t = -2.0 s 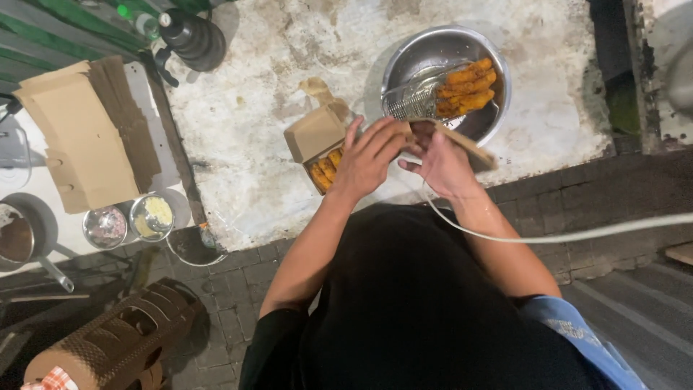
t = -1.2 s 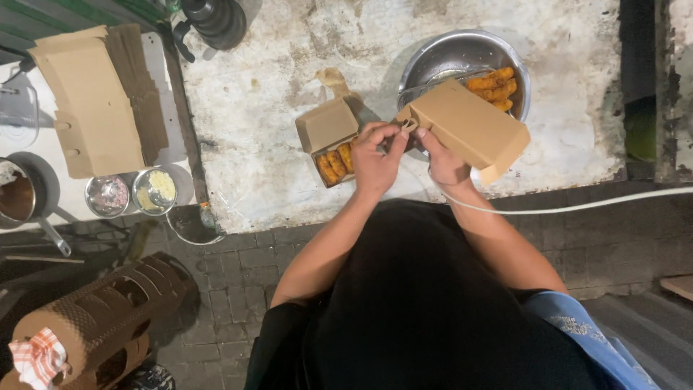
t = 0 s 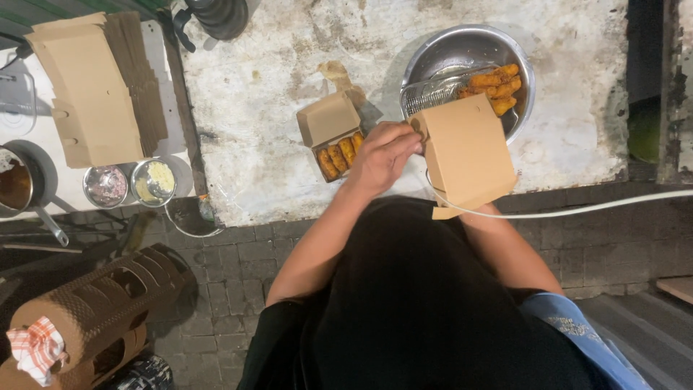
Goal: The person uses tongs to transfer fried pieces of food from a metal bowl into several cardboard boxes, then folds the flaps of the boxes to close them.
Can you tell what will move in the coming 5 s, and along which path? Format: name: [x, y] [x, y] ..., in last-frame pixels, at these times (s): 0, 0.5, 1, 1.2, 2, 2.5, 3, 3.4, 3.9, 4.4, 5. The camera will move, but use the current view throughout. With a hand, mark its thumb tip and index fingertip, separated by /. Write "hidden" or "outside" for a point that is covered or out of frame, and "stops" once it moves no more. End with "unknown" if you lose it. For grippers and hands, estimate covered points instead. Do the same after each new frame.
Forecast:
brown cardboard food box: [463, 152] [447, 156] [394, 122] [407, 133] [390, 124] [391, 150] [373, 133] [354, 139] [354, 140] [375, 150] [378, 159]
left hand: [419, 142]/[424, 143] [420, 151]/[415, 123] [353, 129]/[349, 118] [357, 132]/[359, 124] [363, 112]/[332, 80] [397, 116]/[395, 120] [391, 119]/[388, 115] [398, 124]/[396, 120] [398, 129]/[395, 124] [393, 131]/[392, 128] [389, 132]/[384, 129]
right hand: [422, 143]/[413, 137] [414, 145]/[417, 136] [457, 104]/[471, 92] [463, 105]/[459, 97] [441, 110]/[450, 99] [410, 122]/[410, 117] [407, 120]/[408, 115] [406, 123]/[407, 120] [404, 122]/[405, 122] [404, 123]/[404, 125] [395, 125]/[396, 126]

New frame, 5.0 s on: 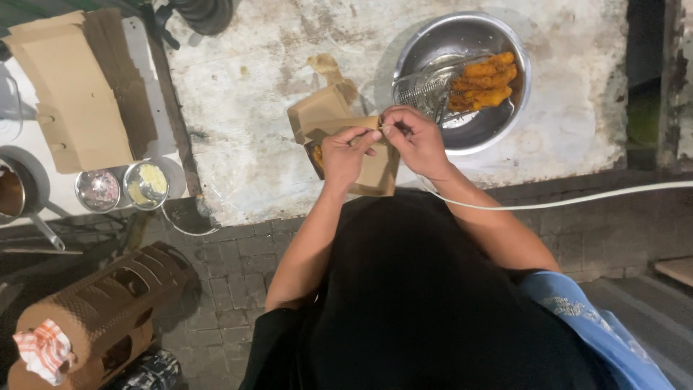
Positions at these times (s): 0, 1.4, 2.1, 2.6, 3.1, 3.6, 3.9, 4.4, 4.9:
brown cardboard food box: [368, 160] [372, 163] [367, 103] [393, 103] [391, 108] [400, 125] [400, 126] [387, 134] [355, 137]
left hand: [379, 132]/[374, 129] [379, 129]/[371, 133] [359, 120]/[357, 109] [376, 125]/[375, 122] [373, 122]/[375, 122] [374, 122]/[380, 124] [376, 122]/[381, 125] [380, 135]/[378, 114] [301, 136]/[291, 120]
right hand: [384, 125]/[385, 126] [377, 140]/[379, 120] [409, 106]/[404, 104] [383, 133]/[394, 106] [393, 125]/[399, 113] [391, 132]/[394, 127] [390, 132]/[391, 121] [385, 136]/[381, 133] [419, 115]/[451, 109]

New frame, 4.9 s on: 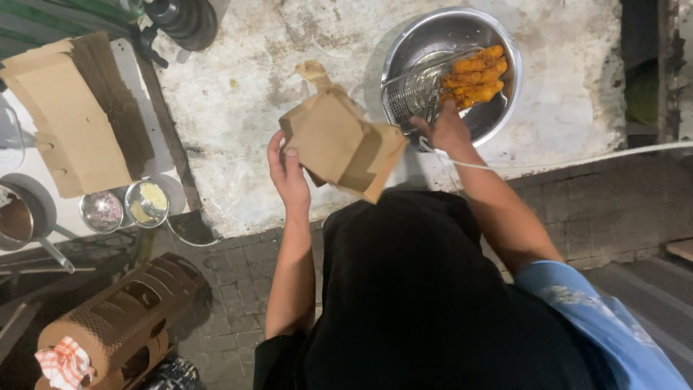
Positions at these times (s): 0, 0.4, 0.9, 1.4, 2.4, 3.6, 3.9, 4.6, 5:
brown cardboard food box: [344, 146] [345, 171] [337, 168] [321, 190] [322, 172] [346, 41] [315, 69] [349, 93] [355, 68]
metal tongs: [433, 110] [445, 110] [548, 72] [508, 68] [474, 95] [407, 75] [498, 55] [490, 67] [424, 98]
fried breaded stick: [472, 96] [472, 96] [472, 96] [472, 96] [460, 91] [350, 98] [334, 112] [353, 142] [365, 120]
fried breaded stick: hidden hidden hidden hidden hidden hidden hidden [468, 64] [386, 84]
left hand: [290, 149]/[279, 134] [288, 169]/[262, 151] [289, 128]/[294, 139] [273, 168]/[260, 161] [302, 174]/[292, 168] [312, 62]/[317, 65] [288, 84]/[308, 78] [334, 113]/[329, 112] [339, 97]/[332, 90]
right hand: [408, 119]/[441, 110] [435, 123]/[436, 126] [521, 94]/[543, 81] [505, 88]/[515, 82] [486, 104]/[490, 97] [423, 100]/[431, 70] [496, 72]/[511, 53] [502, 76]/[505, 62] [435, 114]/[440, 86]

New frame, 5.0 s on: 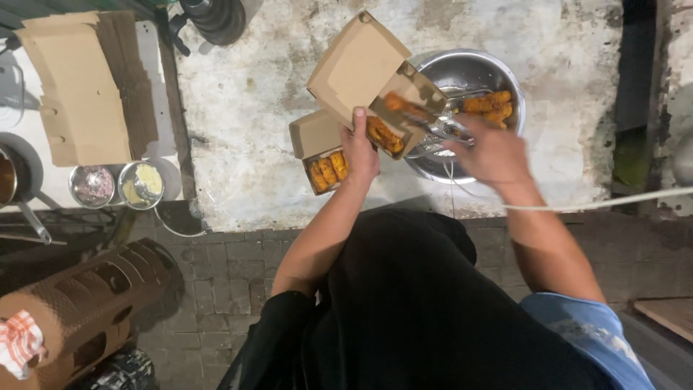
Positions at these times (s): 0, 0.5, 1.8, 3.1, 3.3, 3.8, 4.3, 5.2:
brown cardboard food box: [376, 87] [358, 90] [382, 90] [377, 101] [378, 101] [380, 104] [382, 102] [345, 109]
metal tongs: [439, 125] [526, 76] [459, 117] [491, 135] [492, 127] [504, 130] [459, 128] [465, 106]
fried breaded stick: [383, 135] [361, 134] [387, 140] [370, 150] [371, 150] [378, 152] [378, 151] [348, 155]
fried breaded stick: [403, 106] [368, 119] [393, 123] [382, 138] [383, 136] [386, 138] [387, 138] [356, 144]
fried breaded stick: hidden hidden [425, 92] [395, 127] [396, 126] [399, 129] [400, 127] [367, 133]
fried breaded stick: [481, 128] [481, 128] [481, 128] [481, 128] [479, 123] [465, 109] [418, 116] [387, 121]
left hand: [357, 111]/[350, 104] [336, 112]/[330, 104] [374, 103]/[361, 104] [360, 102]/[351, 118] [362, 102]/[351, 118] [359, 117]/[367, 119] [355, 120]/[355, 114] [321, 110]/[333, 117]
right hand: [445, 141]/[453, 117] [530, 103]/[540, 87] [468, 138]/[474, 118] [515, 144]/[521, 128] [513, 139]/[517, 125] [513, 142]/[507, 155] [469, 149]/[482, 128] [470, 119]/[458, 130]

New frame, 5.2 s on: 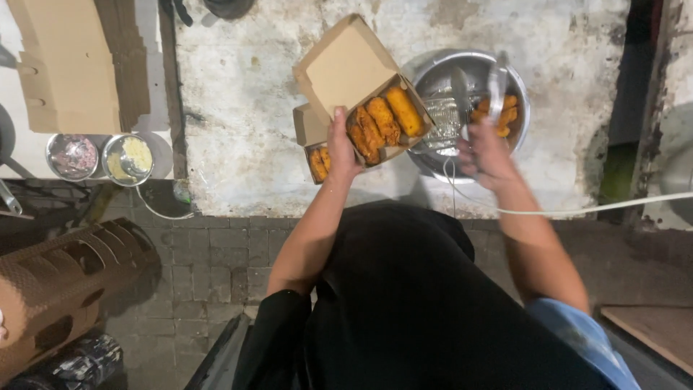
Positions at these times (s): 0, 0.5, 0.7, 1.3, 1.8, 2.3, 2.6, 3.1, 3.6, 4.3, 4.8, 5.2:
brown cardboard food box: [364, 93] [410, 124] [422, 127] [409, 127] [407, 122] [406, 106] [380, 105] [255, 136] [265, 139] [260, 143] stops
flat cardboard box blank: [67, 63] [67, 63] [67, 63] [67, 63] [67, 63] [67, 63] [67, 63] [67, 63] [67, 63] [74, 77] [44, 44] [46, 45]
metal tongs: [479, 103] [451, 128] [459, 126] [458, 115] [468, 106] [464, 112] [446, 112] [362, 136] [435, 146] [391, 146] [457, 156] [460, 141]
fried breaded stick: [361, 142] [382, 157] hidden hidden hidden hidden [368, 141] [258, 173] [253, 163] stops
fried breaded stick: [371, 130] [393, 147] hidden hidden hidden hidden [375, 126] [267, 165] [264, 161] stops
fried breaded stick: [384, 120] [407, 139] hidden hidden hidden hidden [384, 110] [278, 156] [276, 159] stops
fried breaded stick: [404, 110] [425, 130] hidden hidden hidden hidden [398, 91] [291, 147] [287, 157] stops
left hand: [343, 90]/[348, 101] [387, 148]/[383, 109] [386, 155]/[405, 133] [378, 158]/[398, 140] [391, 176]/[389, 138] [408, 158]/[386, 123] [367, 127]/[340, 110] [230, 124]/[230, 132] [235, 132]/[220, 116] [25, 101]/[15, 93] outside unknown
right hand: [484, 117]/[469, 128] [448, 116]/[427, 127] [456, 122]/[437, 130] [434, 144]/[433, 133] [431, 128]/[435, 124] [407, 151]/[434, 133] [393, 151]/[417, 135] [339, 167]/[337, 153] [433, 167]/[422, 170] [393, 164]/[383, 172] [460, 166]/[479, 161] [472, 150]/[485, 156]

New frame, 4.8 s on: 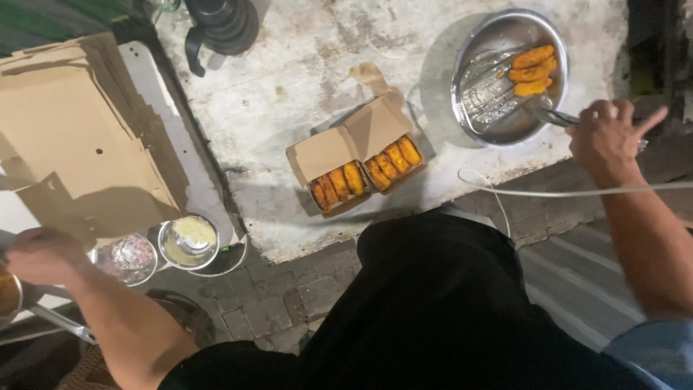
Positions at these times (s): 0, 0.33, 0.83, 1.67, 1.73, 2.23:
flat cardboard box blank: [70, 146] [138, 160] [382, 212] [634, 107] [624, 107] [632, 99]
metal tongs: [563, 119] [555, 102] [548, 92] [557, 93] stops
right hand: [570, 127]/[583, 116] [573, 108]/[582, 109] [561, 100]/[566, 79] [514, 120]/[508, 114] [512, 124]/[506, 118] [515, 141]/[514, 138]

